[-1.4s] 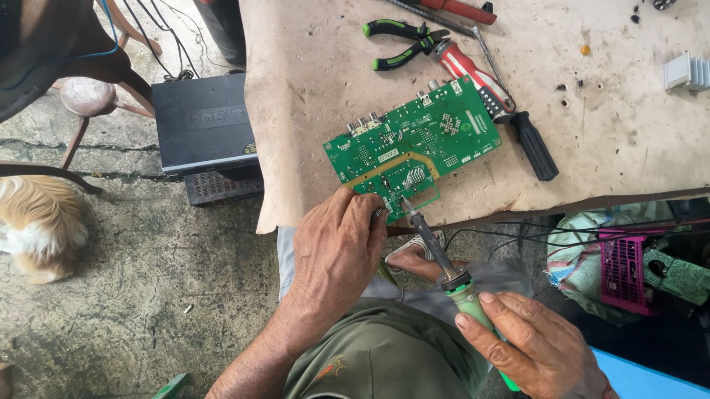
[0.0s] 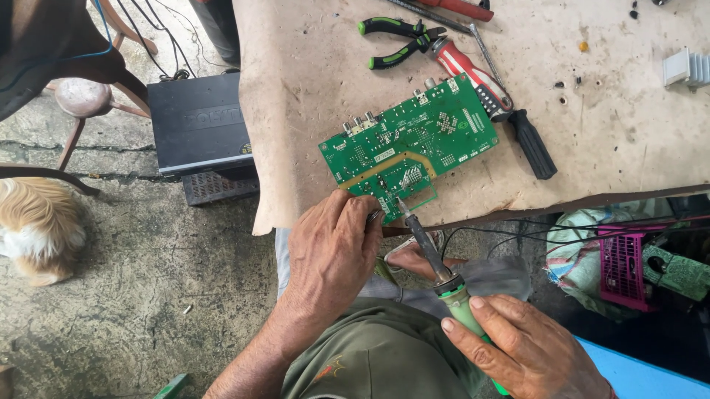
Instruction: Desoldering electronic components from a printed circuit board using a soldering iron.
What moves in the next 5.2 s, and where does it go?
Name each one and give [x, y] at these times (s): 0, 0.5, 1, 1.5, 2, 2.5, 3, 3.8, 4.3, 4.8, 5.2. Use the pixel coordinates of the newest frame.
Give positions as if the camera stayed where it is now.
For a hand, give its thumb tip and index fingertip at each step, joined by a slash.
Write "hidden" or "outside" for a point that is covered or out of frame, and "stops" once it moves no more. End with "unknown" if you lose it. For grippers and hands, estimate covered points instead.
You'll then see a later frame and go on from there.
green-handled soldering iron: [450, 288] [451, 287] [450, 287] [452, 286] [475, 282] [466, 280] stops
thin solder wire: [375, 215] [373, 215] [372, 215] [373, 215] [380, 214] [397, 196] stops
left hand: [378, 217]/[375, 207] [376, 218]/[374, 206] [377, 218]/[375, 205] [375, 219]/[375, 204] [381, 218]/[378, 206] [394, 204]/[392, 188] [395, 202]/[389, 193] [390, 203]/[388, 196] [393, 205]/[387, 196] [392, 208]/[388, 197] [390, 211]/[388, 197]
right hand: [479, 350]/[449, 328] [476, 355]/[453, 327] [479, 349]/[450, 328] [483, 343]/[452, 325] [485, 337]/[476, 322] [479, 337]/[469, 322] stops

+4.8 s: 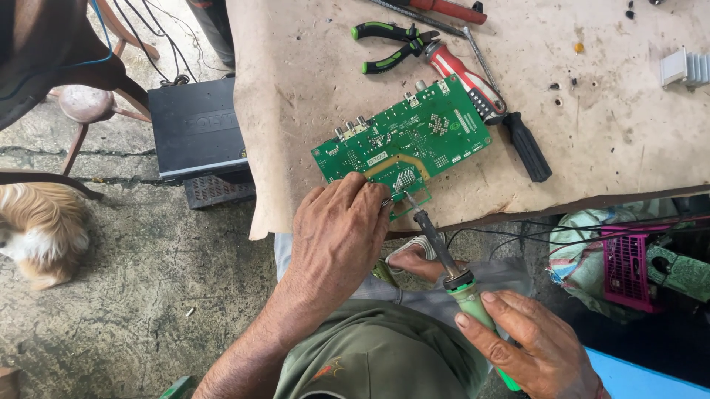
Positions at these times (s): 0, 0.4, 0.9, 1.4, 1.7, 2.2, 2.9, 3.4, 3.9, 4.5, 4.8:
thin solder wire: [388, 202] [389, 204] [387, 204] [365, 215] [370, 213] [372, 212] [370, 211] stops
left hand: [385, 211]/[381, 200] [384, 214]/[381, 200] [383, 214]/[382, 198] [369, 220]/[364, 209] stops

